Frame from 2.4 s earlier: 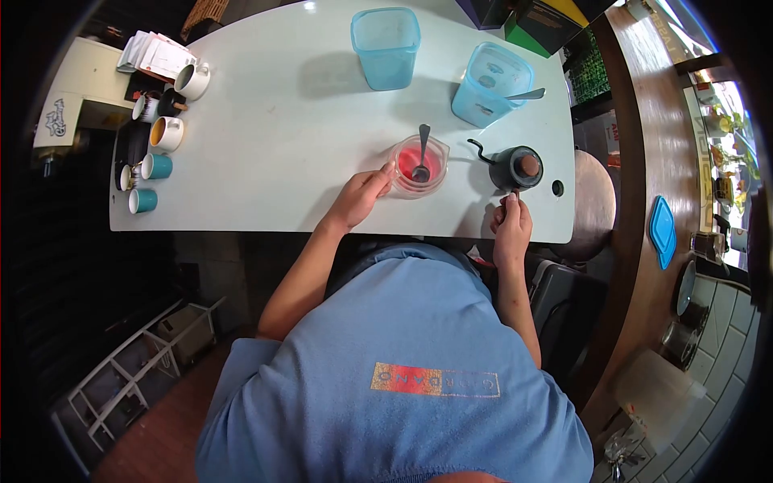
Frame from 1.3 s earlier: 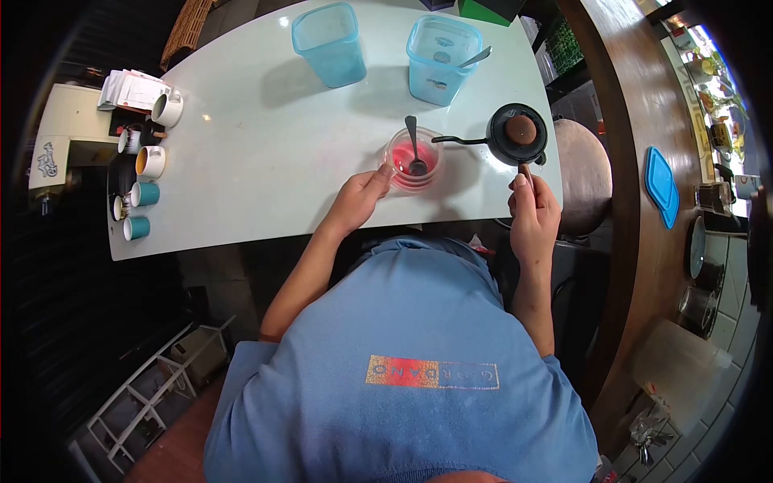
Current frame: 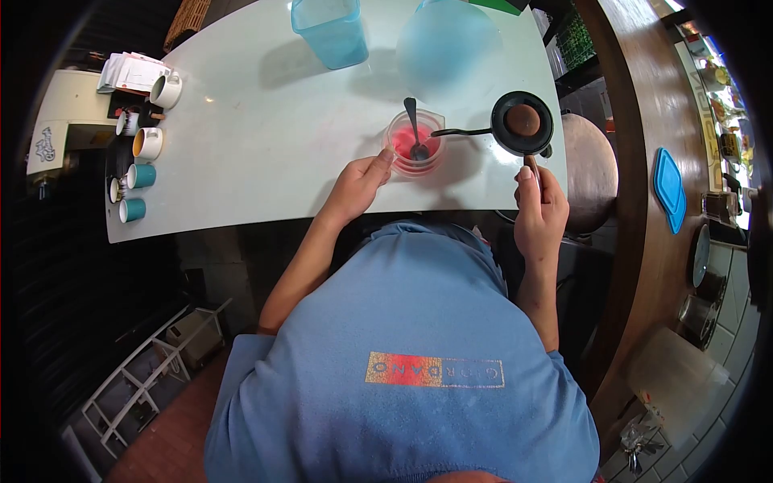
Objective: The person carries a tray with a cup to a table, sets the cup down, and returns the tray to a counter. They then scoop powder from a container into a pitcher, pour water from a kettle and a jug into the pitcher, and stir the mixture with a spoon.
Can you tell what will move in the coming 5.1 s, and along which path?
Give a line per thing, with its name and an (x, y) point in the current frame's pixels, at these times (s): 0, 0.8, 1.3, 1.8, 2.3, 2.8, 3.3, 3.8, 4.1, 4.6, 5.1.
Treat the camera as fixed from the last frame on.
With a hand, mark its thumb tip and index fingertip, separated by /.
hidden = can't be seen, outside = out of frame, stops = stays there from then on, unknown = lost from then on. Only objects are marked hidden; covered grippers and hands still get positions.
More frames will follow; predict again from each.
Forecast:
black gooseneck kettle: (522, 123) (523, 100) (526, 117) (514, 111) (530, 114) (532, 97) (521, 123) stops
long metal spoon: (415, 132) (415, 132) (415, 132) (415, 132) (415, 132) (415, 132) (415, 132) (415, 132) (415, 132) (427, 146) (430, 139)
right hand: (525, 168)/(517, 172) (526, 146)/(520, 142) (532, 165)/(526, 163) (521, 161)/(515, 158) (539, 164)/(532, 156) (537, 142)/(525, 149) (532, 147)/(516, 158) (522, 142)/(506, 152) (527, 130)/(541, 133) (433, 123)/(433, 109) (443, 140)/(447, 131)

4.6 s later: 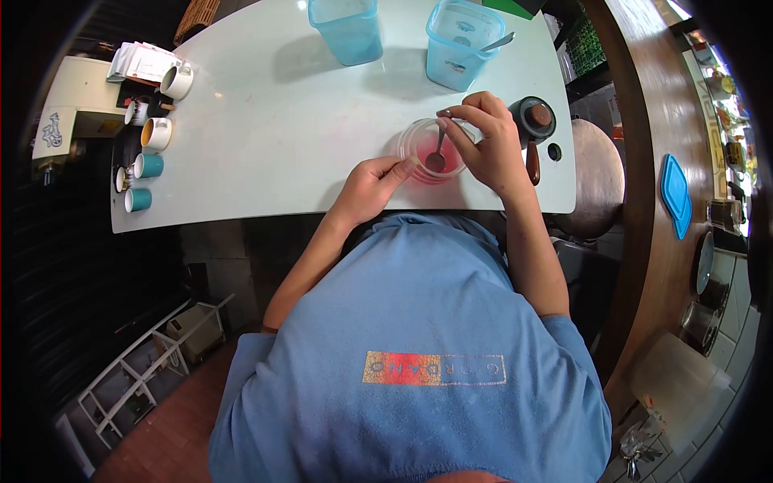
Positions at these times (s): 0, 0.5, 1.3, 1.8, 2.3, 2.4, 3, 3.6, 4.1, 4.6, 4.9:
small glass pitcher with pink liquid: (432, 151) (431, 139) (433, 144) (436, 147) (434, 143) (433, 143) (427, 137) stops
long metal spoon: (438, 146) (446, 139) (428, 135) (454, 136) (450, 145) (449, 131) (444, 146) (452, 144) (441, 129) (444, 147) (445, 135)
left hand: (413, 160)/(411, 176) (406, 154)/(400, 176) (402, 153)/(396, 181) (411, 154)/(406, 180) (412, 151)/(414, 171) (412, 152)/(416, 171) (415, 148)/(411, 166) (423, 151)/(410, 166) (423, 151)/(401, 172) stops
right hand: (448, 121)/(448, 107) (458, 137)/(462, 129) (450, 129)/(450, 120) (458, 134)/(458, 122) (454, 139)/(450, 130) (456, 132)/(453, 123) (457, 131)/(460, 131) (466, 129)/(468, 124) (459, 135)/(456, 126) (462, 129)/(462, 132) (460, 130)/(459, 123)

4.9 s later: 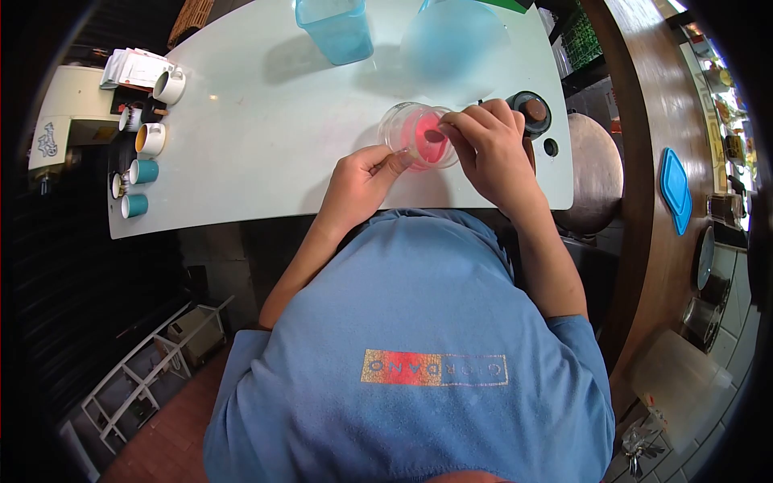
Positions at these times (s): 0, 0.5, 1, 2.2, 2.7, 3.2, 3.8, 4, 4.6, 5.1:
small glass pitcher with pink liquid: (418, 135) (416, 134) (417, 134) (422, 133) (418, 132) (415, 119) (436, 131) (442, 133) (437, 132) (436, 132)
long metal spoon: (436, 133) (435, 144) (431, 112) (442, 126) (428, 115) (459, 112) (557, 169) (548, 167) (542, 161) (547, 166)
left hand: (412, 152)/(396, 171) (409, 148)/(397, 167) (409, 148)/(389, 173) (398, 144)/(393, 172) (395, 140)/(392, 168) (379, 127)/(378, 155) (396, 132)/(386, 165) (399, 134)/(388, 166) (393, 133)/(380, 164) (393, 129)/(370, 157)
right hand: (451, 127)/(450, 120) (454, 119)/(453, 126) (448, 120)/(442, 112) (454, 122)/(451, 114) (460, 126)/(451, 114) (496, 152)/(500, 139) (573, 202)/(572, 192) (563, 195)/(561, 186) (545, 189)/(546, 187) (564, 203)/(569, 199)

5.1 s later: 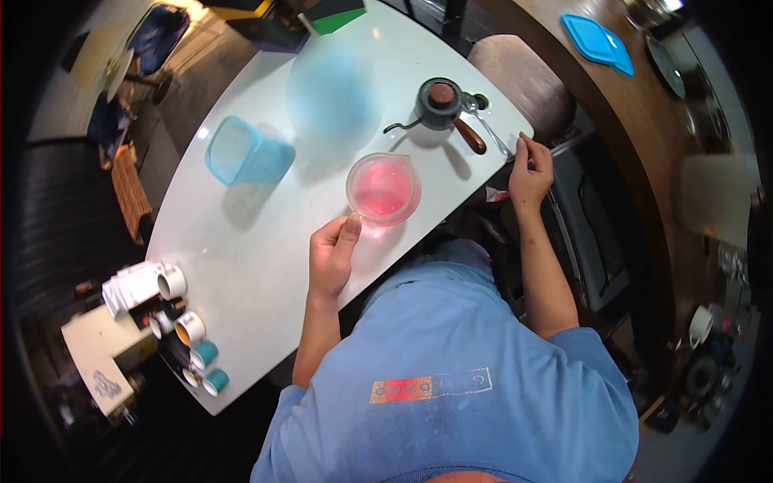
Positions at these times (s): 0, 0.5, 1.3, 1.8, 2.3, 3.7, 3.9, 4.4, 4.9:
small glass pitcher with pink liquid: (383, 190) (461, 196) (640, 223) (680, 217) (687, 202) (693, 215) (690, 210) (686, 204) (685, 204)
large translucent plastic jug with flower print: (721, 197) (721, 197) (721, 197) (716, 185) (725, 201) (730, 266) (733, 265) (736, 253) (738, 248)
left hand: (352, 216)/(355, 244) (421, 210)/(406, 235) (623, 227)/(609, 247) (671, 205)/(650, 228) (681, 182)/(660, 199) (694, 197)/(681, 209) (692, 194)/(675, 200) (680, 188)/(668, 186) (679, 188)/(669, 186)
right hand: (521, 140)/(523, 133) (669, 235)/(674, 229) unknown

